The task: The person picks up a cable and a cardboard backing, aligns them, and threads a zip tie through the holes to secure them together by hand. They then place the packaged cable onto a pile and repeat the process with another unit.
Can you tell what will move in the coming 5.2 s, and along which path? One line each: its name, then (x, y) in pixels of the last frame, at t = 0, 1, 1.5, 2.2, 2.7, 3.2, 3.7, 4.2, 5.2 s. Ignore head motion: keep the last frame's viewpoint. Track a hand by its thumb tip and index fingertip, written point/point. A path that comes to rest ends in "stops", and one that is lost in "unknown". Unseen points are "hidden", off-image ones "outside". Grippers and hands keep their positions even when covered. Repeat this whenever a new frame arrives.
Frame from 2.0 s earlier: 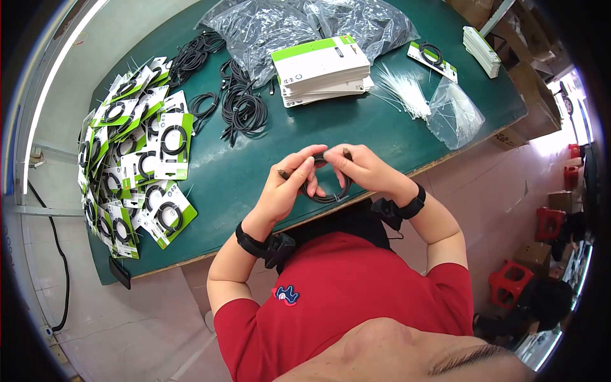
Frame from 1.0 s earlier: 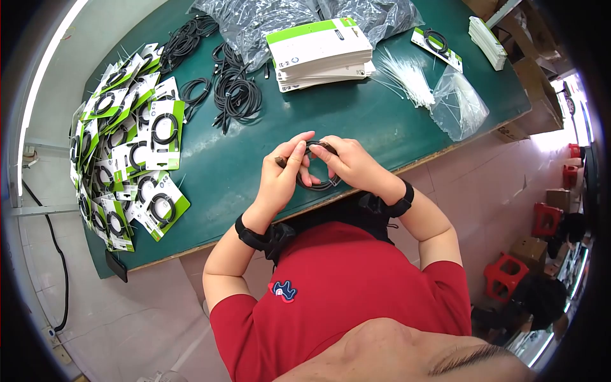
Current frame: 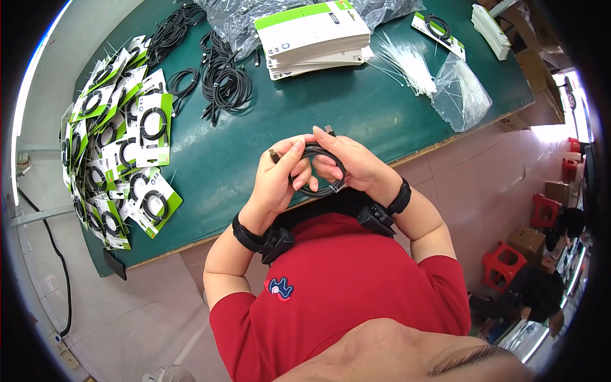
coiled black cable: (318, 171) (318, 168) (300, 161) (319, 207) (376, 140) (419, 114) (323, 149) (313, 165) (318, 158)
green and white backing card: (311, 27) (311, 27) (311, 27) (311, 27) (311, 27) (318, 23) (322, 170) (319, 174) (322, 164)
left hand: (297, 141)/(317, 137) (301, 140)/(321, 138) (276, 130)/(296, 128) (338, 167)/(349, 181) (328, 59)/(326, 39) (288, 53)/(304, 33) (314, 190)/(323, 178) (313, 197)/(317, 189) (319, 188)/(316, 184)
right hand: (318, 125)/(332, 164) (319, 117)/(332, 157) (334, 129)/(321, 140) (350, 223)/(347, 221) (382, 169)/(393, 165) (419, 139)/(433, 136) (332, 170)/(332, 161) (338, 181)/(329, 173) (336, 179)/(329, 171)

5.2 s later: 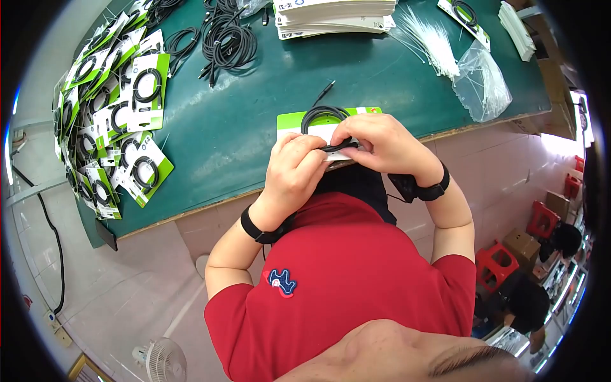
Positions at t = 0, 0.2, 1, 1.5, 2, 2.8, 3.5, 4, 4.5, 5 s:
green and white backing card: (329, 135) (330, 134) (336, 135) (343, 135) (345, 131) (351, 124) (337, 147) (334, 152) (333, 158) (326, 156)
white zip tie: hidden hidden hidden hidden (408, 70) (405, 90) (382, 115) (343, 120) (329, 123) hidden
left hand: (324, 161)/(322, 156) (326, 161)/(324, 156) (320, 163)/(331, 156) (321, 161)/(331, 157) (322, 153)/(330, 147) (316, 142)/(321, 137) (316, 137)/(310, 132) (322, 142)/(316, 135) (320, 144)/(318, 137) (318, 139)/(314, 131)
right hand: (345, 153)/(338, 143) (340, 157)/(335, 144) (359, 152)/(354, 134) (416, 55)/(416, 49) (408, 90)/(398, 85) (409, 94)/(419, 95) (382, 103)/(401, 99) (343, 113)/(355, 106) (325, 129)/(321, 115) (331, 137)/(323, 129)

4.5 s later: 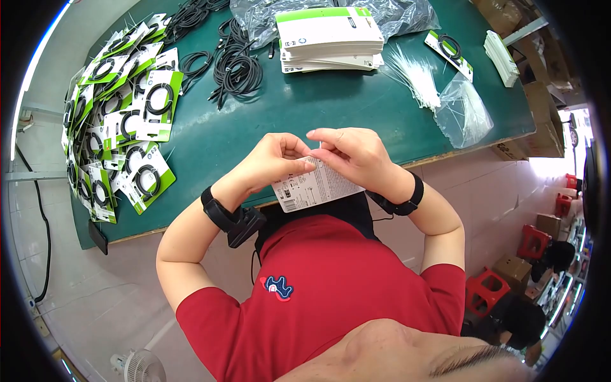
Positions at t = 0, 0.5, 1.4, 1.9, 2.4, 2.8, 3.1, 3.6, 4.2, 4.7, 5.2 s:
green and white backing card: (323, 180) (316, 178) (318, 178) (316, 179) (319, 182) (319, 182) (339, 200) (327, 200) (330, 199) stops
white zip tie: (320, 146) hidden hidden hidden (314, 173) (313, 180) (326, 173) (333, 180) (341, 187) (333, 188) (332, 191)
left hand: (312, 166)/(310, 160) (310, 161)/(307, 155) (320, 161)/(308, 157) (318, 161)/(306, 157) (315, 173)/(306, 167) (311, 172)/(302, 166) (309, 207)/(306, 203) (311, 218)/(316, 213) (312, 213)/(318, 210) (313, 208)/(317, 206) (314, 204)/(317, 202)
right hand: (316, 151)/(314, 139) (321, 159)/(315, 151) (326, 157)/(322, 151) (328, 159)/(319, 153) (337, 175)/(323, 168) (335, 179)/(320, 173) (362, 179)/(352, 170) (335, 194)/(336, 189) (348, 188)/(350, 182) (339, 192)/(334, 187) (337, 183)/(327, 177)

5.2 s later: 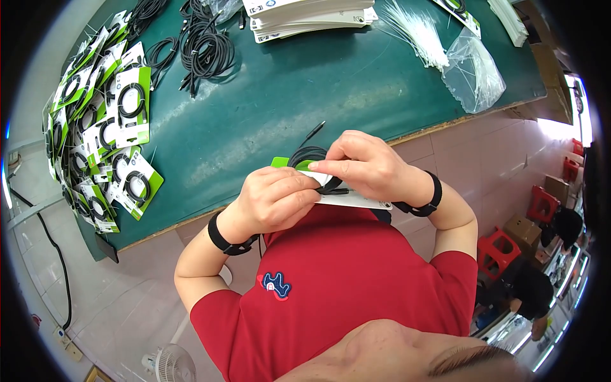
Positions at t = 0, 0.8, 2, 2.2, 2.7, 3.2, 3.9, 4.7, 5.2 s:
coiled black cable: (312, 166) (314, 162) (312, 159) (312, 156) (314, 151) (321, 149) (300, 115) (295, 122) (301, 124)
green and white backing card: (330, 185) (331, 185) (330, 186) (330, 188) (336, 180) (336, 164) (319, 124) (324, 129) (327, 133)
white zip tie: (328, 181) (327, 185) (325, 185) (322, 182) (322, 179) (321, 159) (302, 143) (313, 149) (313, 156)
left hand: (309, 196)/(312, 194) (308, 195)/(312, 191) (308, 192)/(311, 190) (310, 188)/(312, 187) (311, 178)/(312, 174) (308, 165)/(306, 160) (291, 135)/(284, 131) (298, 145)/(293, 142) (300, 147)/(296, 144)
right hand: (334, 168)/(320, 166) (340, 181)/(335, 176) (340, 184)/(334, 178) (341, 186)/(334, 179) (343, 176)/(332, 168) (359, 141)/(348, 131) (321, 170)/(310, 168) (314, 153)/(306, 148) (320, 166)/(312, 162)

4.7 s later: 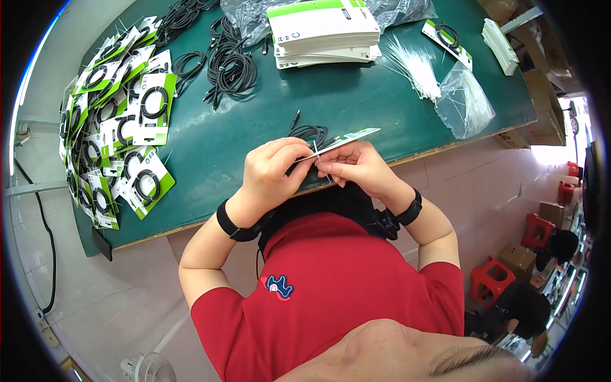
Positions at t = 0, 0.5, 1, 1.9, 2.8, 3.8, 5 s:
coiled black cable: (308, 137) (314, 139) (311, 145) (320, 148) stops
green and white backing card: (332, 144) (335, 148) (334, 156) (327, 147) (324, 147) stops
white zip tie: (321, 162) (321, 168) (328, 189) (345, 184) (344, 184) stops
left hand: (309, 157)/(306, 153) (311, 159)/(308, 155) (311, 177)/(314, 173) (325, 176)/(330, 165) (319, 173)/(326, 167) (303, 152)/(304, 140) (311, 174)/(318, 164)
right hand: (322, 165)/(315, 162) (326, 177)/(320, 173) (347, 172)/(342, 166) (353, 161)/(350, 154) (348, 168)/(347, 161) (329, 140)/(332, 131) (348, 150)/(337, 147)

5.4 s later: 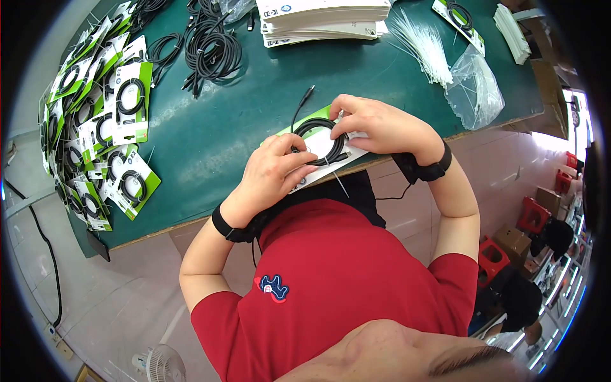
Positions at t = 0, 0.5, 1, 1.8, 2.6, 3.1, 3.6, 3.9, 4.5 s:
coiled black cable: (318, 141) (314, 146) (314, 151) (310, 156) (297, 143) (310, 158) (313, 159) (314, 160) (314, 165)
green and white backing card: (319, 146) (318, 151) (316, 156) (323, 154) (315, 133) (326, 152) (327, 152) (327, 153) (323, 160)
white zip tie: (340, 181) (339, 185) (334, 190) (330, 193) hidden hidden hidden hidden hidden
white zip tie: hidden hidden hidden hidden hidden hidden (424, 48) (414, 67) (338, 95)
left hand: (307, 168)/(312, 155) (301, 142)/(296, 123) (299, 143)/(297, 128) (297, 143)/(298, 135) (279, 133)/(281, 120) (284, 161)/(297, 152) (285, 164)/(296, 157) (285, 166)/(297, 158) (284, 176)/(297, 168)
right hand: (348, 142)/(336, 134) (315, 132)/(312, 125) (321, 137)/(321, 128) (375, 166)/(372, 162) (364, 135)/(353, 114) (418, 71)/(419, 69) (423, 52)/(421, 53) (418, 69)/(403, 56) (344, 84)/(334, 81)

